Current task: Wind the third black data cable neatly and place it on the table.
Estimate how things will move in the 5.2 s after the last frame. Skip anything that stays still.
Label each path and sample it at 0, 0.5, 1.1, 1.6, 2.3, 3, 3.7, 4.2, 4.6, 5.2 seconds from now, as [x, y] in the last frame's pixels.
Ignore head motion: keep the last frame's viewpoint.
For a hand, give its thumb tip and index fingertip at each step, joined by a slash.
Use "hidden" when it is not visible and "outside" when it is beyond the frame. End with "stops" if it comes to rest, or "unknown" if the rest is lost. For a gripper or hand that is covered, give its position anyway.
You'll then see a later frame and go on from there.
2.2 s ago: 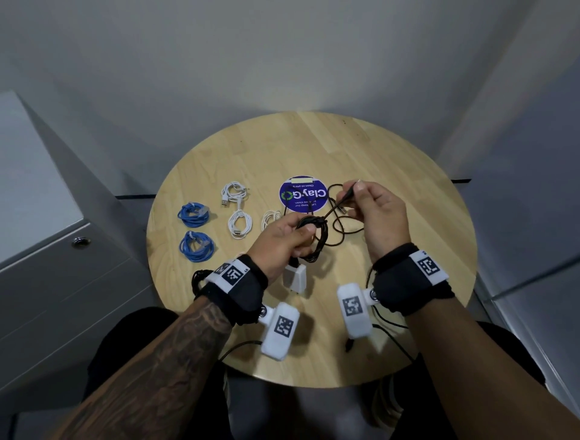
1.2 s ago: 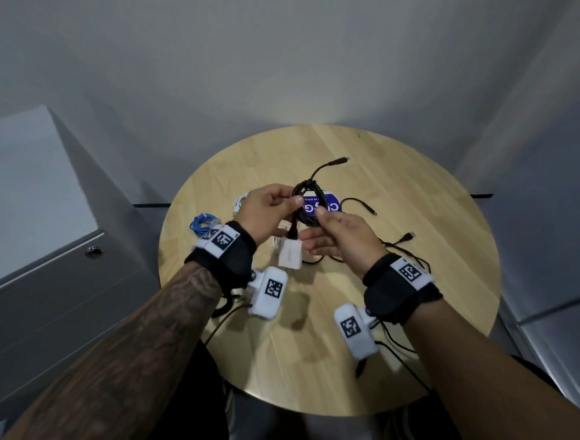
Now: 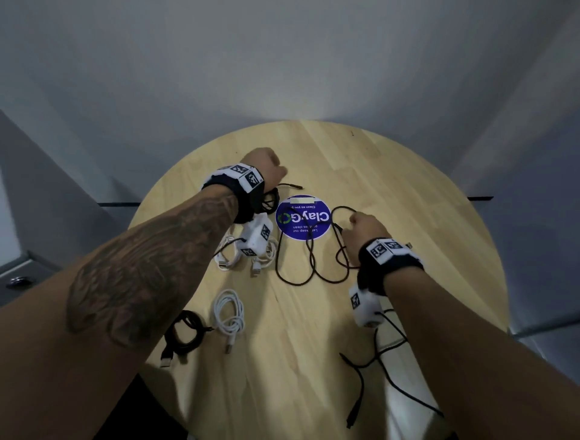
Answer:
black USB data cable: [317, 257] [331, 240] [327, 195] [229, 343] hidden [237, 313] [243, 294] [209, 374] [215, 296] [151, 168]
left hand: [285, 169]/[276, 167] [332, 188]/[339, 206] [258, 153]/[262, 181] [248, 155]/[265, 135] [302, 244]/[343, 282] [280, 181]/[306, 178] [258, 144]/[291, 136] [269, 198]/[298, 215] [251, 180]/[294, 201] [203, 113]/[225, 117]
right hand: [348, 229]/[351, 223] [319, 240]/[336, 239] [350, 185]/[344, 195] [289, 276]/[269, 268] [350, 197]/[348, 222] [307, 273]/[313, 292] [313, 228]/[299, 251] [311, 220]/[303, 243] [328, 176]/[305, 191] [270, 226]/[268, 234]

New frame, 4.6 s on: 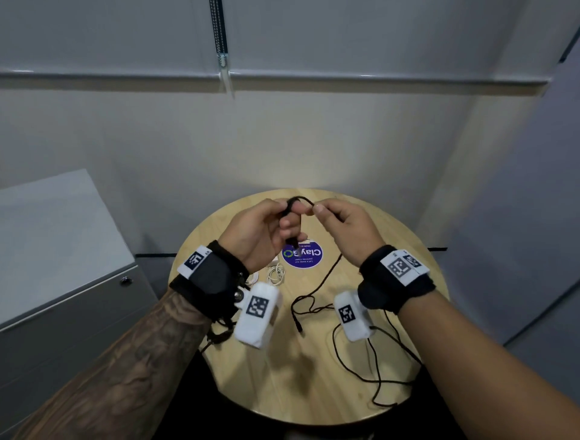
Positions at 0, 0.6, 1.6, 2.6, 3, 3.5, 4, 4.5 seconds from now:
black USB data cable: [292, 216] [261, 197] [288, 232] [301, 292] [306, 305] [302, 308] [305, 312] [304, 305]
left hand: [287, 205]/[304, 211] [258, 181]/[269, 183] [275, 217]/[284, 216] [305, 286]/[305, 293] [305, 293]/[307, 290] [298, 293]/[305, 296] [303, 296]/[307, 300] [298, 291]/[301, 297]
right hand: [317, 206]/[307, 213] [290, 232]/[289, 238] [301, 254]/[295, 260] [313, 295]/[312, 293] [318, 299]/[317, 303] [323, 293]/[317, 293] [318, 304]/[314, 295] [299, 312]/[300, 288]

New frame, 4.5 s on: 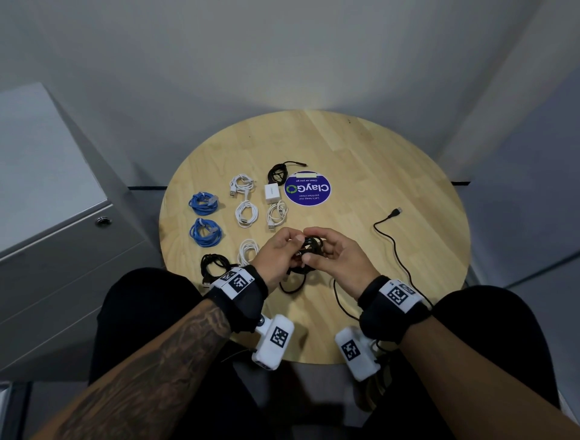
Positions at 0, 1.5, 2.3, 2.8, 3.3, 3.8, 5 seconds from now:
left hand: [302, 235]/[305, 241] [306, 241]/[313, 239] [307, 242]/[307, 242] [299, 238]/[292, 238] [302, 239]/[297, 239] [298, 233]/[299, 236] [312, 243]/[306, 235]
right hand: [302, 259]/[303, 232] [329, 226]/[323, 223] [323, 233]/[317, 227] [309, 270]/[300, 232] [303, 250]/[305, 246] [312, 239]/[314, 229] [313, 231]/[322, 239]

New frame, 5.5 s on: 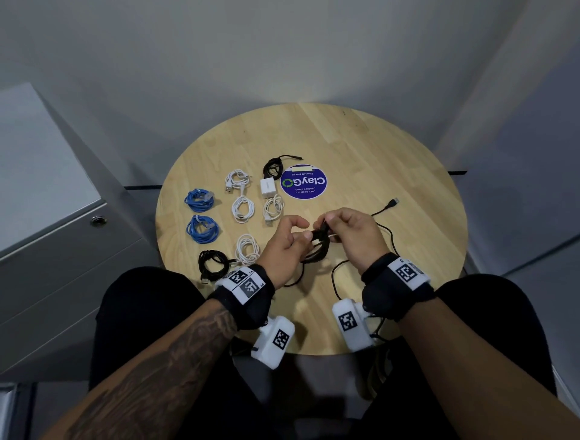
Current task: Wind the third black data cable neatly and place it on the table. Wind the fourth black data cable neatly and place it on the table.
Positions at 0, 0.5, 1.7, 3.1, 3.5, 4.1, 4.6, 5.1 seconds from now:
black USB data cable: [316, 244] [306, 225] [321, 194] [316, 199] stops
long black USB data cable: [335, 276] [335, 276] [335, 276] [338, 160] [350, 163] [350, 118] [384, 113] [376, 166]
left hand: [307, 234]/[307, 229] [298, 219]/[303, 215] [313, 188]/[313, 184] [308, 132]/[317, 148] [347, 147]/[353, 165] [335, 69]/[357, 83] [358, 179]/[362, 187] [348, 122]/[362, 135]
right hand: [329, 218]/[318, 225] [313, 226]/[314, 231] [336, 191]/[337, 196] [398, 152]/[393, 168] [400, 112]/[396, 138] [337, 136]/[339, 158] [413, 26]/[404, 61] [383, 169]/[412, 157]

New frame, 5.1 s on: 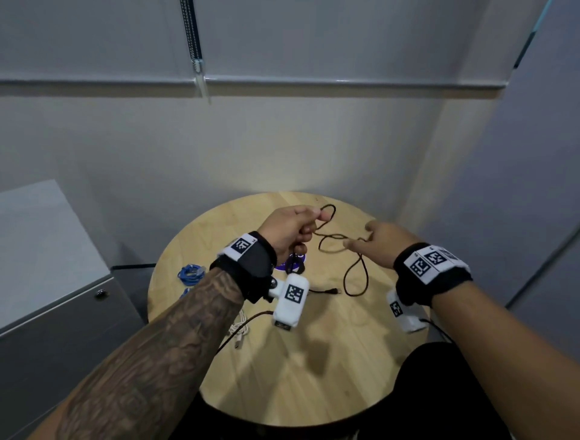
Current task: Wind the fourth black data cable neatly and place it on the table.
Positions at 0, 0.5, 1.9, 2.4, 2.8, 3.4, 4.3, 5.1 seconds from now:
long black USB data cable: [340, 240] [344, 228] [340, 317] [341, 318] [288, 248] [308, 254] [303, 269] [290, 268]
left hand: [316, 211]/[326, 219] [320, 260]/[324, 263] [305, 241]/[308, 259] [306, 249]/[311, 257] [277, 222]/[286, 218] [305, 253]/[322, 258] [304, 261]/[320, 267] [289, 250]/[298, 255]
right hand: [346, 243]/[368, 233] [366, 170]/[372, 179] [318, 229]/[320, 234] [327, 218]/[326, 226] [289, 277]/[289, 287] [323, 233]/[320, 243] [320, 246]/[317, 254] [304, 267]/[299, 273]

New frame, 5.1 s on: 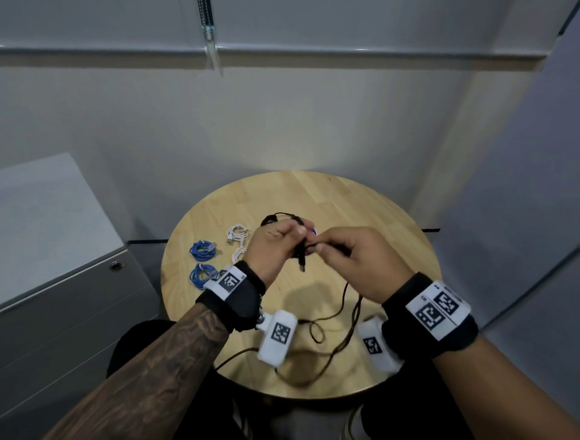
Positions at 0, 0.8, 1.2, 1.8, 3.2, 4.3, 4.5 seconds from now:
long black USB data cable: [303, 245] [294, 232] [325, 265] [321, 223] [332, 205] [326, 214] [319, 236]
left hand: [302, 228]/[311, 232] [283, 207]/[293, 202] [319, 238]/[319, 259] [299, 227]/[292, 252] [292, 221]/[292, 240] [310, 219]/[306, 241] [314, 219]/[324, 234]
right hand: [316, 245]/[311, 251] [306, 269]/[305, 281] [320, 248]/[322, 259] [345, 211]/[352, 214] [398, 161]/[394, 181] [359, 178]/[362, 199] [357, 173]/[359, 197]

